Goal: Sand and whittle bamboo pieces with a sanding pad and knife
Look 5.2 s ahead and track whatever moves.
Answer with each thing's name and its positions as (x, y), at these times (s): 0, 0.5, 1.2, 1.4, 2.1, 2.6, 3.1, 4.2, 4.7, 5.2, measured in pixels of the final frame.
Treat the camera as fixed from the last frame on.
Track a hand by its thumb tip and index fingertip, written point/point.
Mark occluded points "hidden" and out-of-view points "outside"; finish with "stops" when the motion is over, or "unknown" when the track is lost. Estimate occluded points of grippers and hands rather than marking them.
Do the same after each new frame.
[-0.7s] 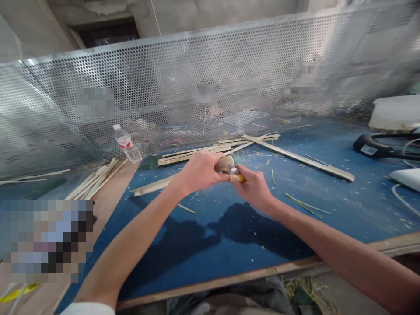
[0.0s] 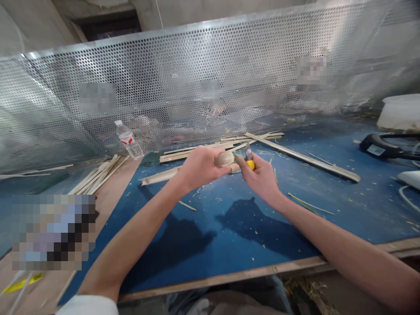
split green bamboo piece: (171, 174) (172, 174) (172, 174) (172, 175) (174, 173) (168, 178) (166, 183) (167, 182) (169, 179) (171, 174)
yellow utility knife: (251, 164) (247, 176) (246, 176) (248, 171) (244, 178) (242, 177) (242, 176) (242, 175) (246, 172) (245, 177)
left hand: (236, 167)/(218, 169) (241, 180)/(221, 173) (238, 181)/(222, 173) (236, 171)/(221, 170) (239, 182)/(223, 172) (240, 183)/(225, 171) (241, 176)/(223, 170) (239, 174)/(222, 170) (241, 171)/(222, 170) (238, 181)/(217, 173)
right hand: (236, 160)/(247, 172) (239, 177)/(248, 180) (244, 176)/(248, 180) (239, 171)/(248, 177) (239, 178)/(245, 182) (240, 177)/(242, 181) (234, 176)/(242, 180) (235, 176)/(242, 179) (236, 172)/(245, 177) (237, 177)/(247, 182)

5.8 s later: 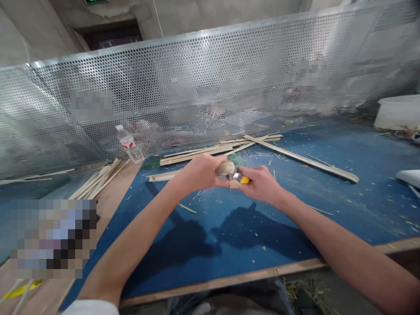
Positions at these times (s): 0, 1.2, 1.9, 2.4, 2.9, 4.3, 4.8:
yellow utility knife: (244, 179) (250, 168) (243, 181) (247, 175) (244, 181) stops
left hand: (236, 183)/(217, 175) (237, 174)/(215, 172) (236, 187)/(218, 177) (236, 179)/(218, 177) (235, 185)/(217, 176) stops
right hand: (233, 180)/(244, 184) (235, 165)/(246, 177) (233, 182)/(245, 186) (238, 176)/(246, 180) (234, 183)/(242, 186) stops

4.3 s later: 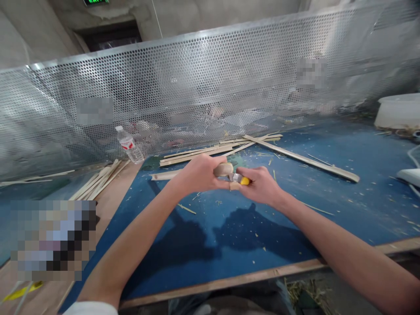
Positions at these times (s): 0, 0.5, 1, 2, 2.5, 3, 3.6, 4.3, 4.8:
split green bamboo piece: (173, 175) (171, 177) (170, 178) (194, 141) (179, 126) (182, 129) (193, 126) (187, 133) (204, 149)
yellow utility knife: (245, 180) (244, 180) (242, 179) (242, 175) (238, 179) (235, 182) (234, 183) (233, 185) (271, 160)
left hand: (235, 185)/(216, 177) (237, 185)/(217, 177) (239, 182)/(218, 175) (214, 142)/(198, 134) (182, 75)/(183, 80) (177, 113)/(189, 130) (196, 121)/(202, 123) (173, 113)/(194, 138) (221, 152)/(210, 158)
right hand: (236, 182)/(245, 185) (234, 182)/(240, 183) (234, 181)/(243, 183) (230, 174)/(244, 180) (229, 179)/(241, 182) (225, 182)/(237, 185) (225, 184)/(234, 187) (223, 186)/(233, 189) (252, 154)/(249, 152)

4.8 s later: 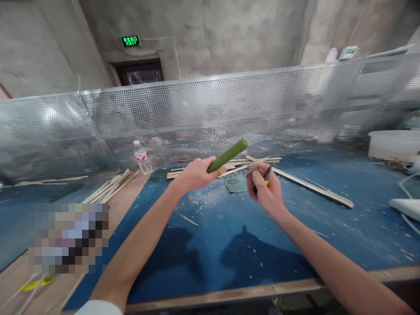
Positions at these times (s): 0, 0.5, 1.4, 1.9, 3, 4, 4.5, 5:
split green bamboo piece: (212, 166) (182, 197) stops
yellow utility knife: (267, 179) (255, 185) (253, 188) stops
left hand: (226, 170)/(216, 174) (239, 178)/(245, 170) (235, 186)/(235, 186) (237, 195)/(234, 192) (247, 196)/(232, 194) (249, 193)/(231, 193) (248, 195)/(230, 193) (246, 189)/(230, 190)
right hand: (251, 173)/(250, 171) (241, 179)/(247, 187) (242, 185)/(247, 190) (242, 189)/(248, 196) (248, 192)/(249, 196) stops

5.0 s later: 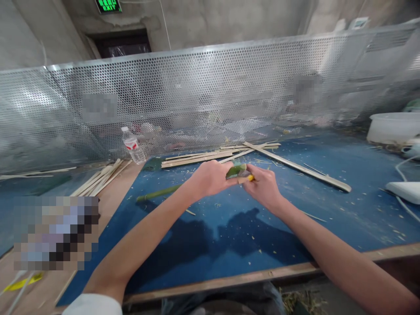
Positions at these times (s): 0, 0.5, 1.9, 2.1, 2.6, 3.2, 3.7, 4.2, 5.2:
left hand: (244, 177)/(227, 177) (242, 188)/(224, 183) (248, 188)/(221, 183) (247, 188)/(223, 183) (248, 182)/(225, 180) (246, 183)/(222, 180) (246, 185)/(224, 182) (246, 184)/(223, 182) (248, 190)/(222, 188)

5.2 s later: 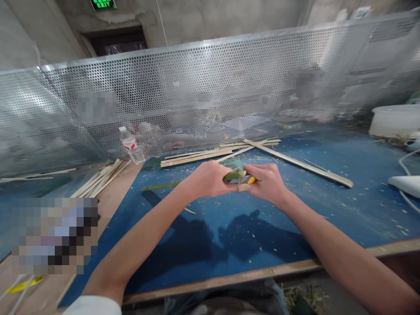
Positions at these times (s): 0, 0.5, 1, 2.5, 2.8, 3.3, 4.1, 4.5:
split green bamboo piece: (176, 185) (183, 180) (181, 182) (180, 180) (178, 184) (181, 181) stops
left hand: (247, 188)/(221, 187) (247, 179)/(222, 183) (248, 190)/(223, 182) (248, 190)/(223, 183) (247, 185)/(222, 185) (251, 190)/(221, 186) (248, 187)/(220, 184) (247, 194)/(219, 185)

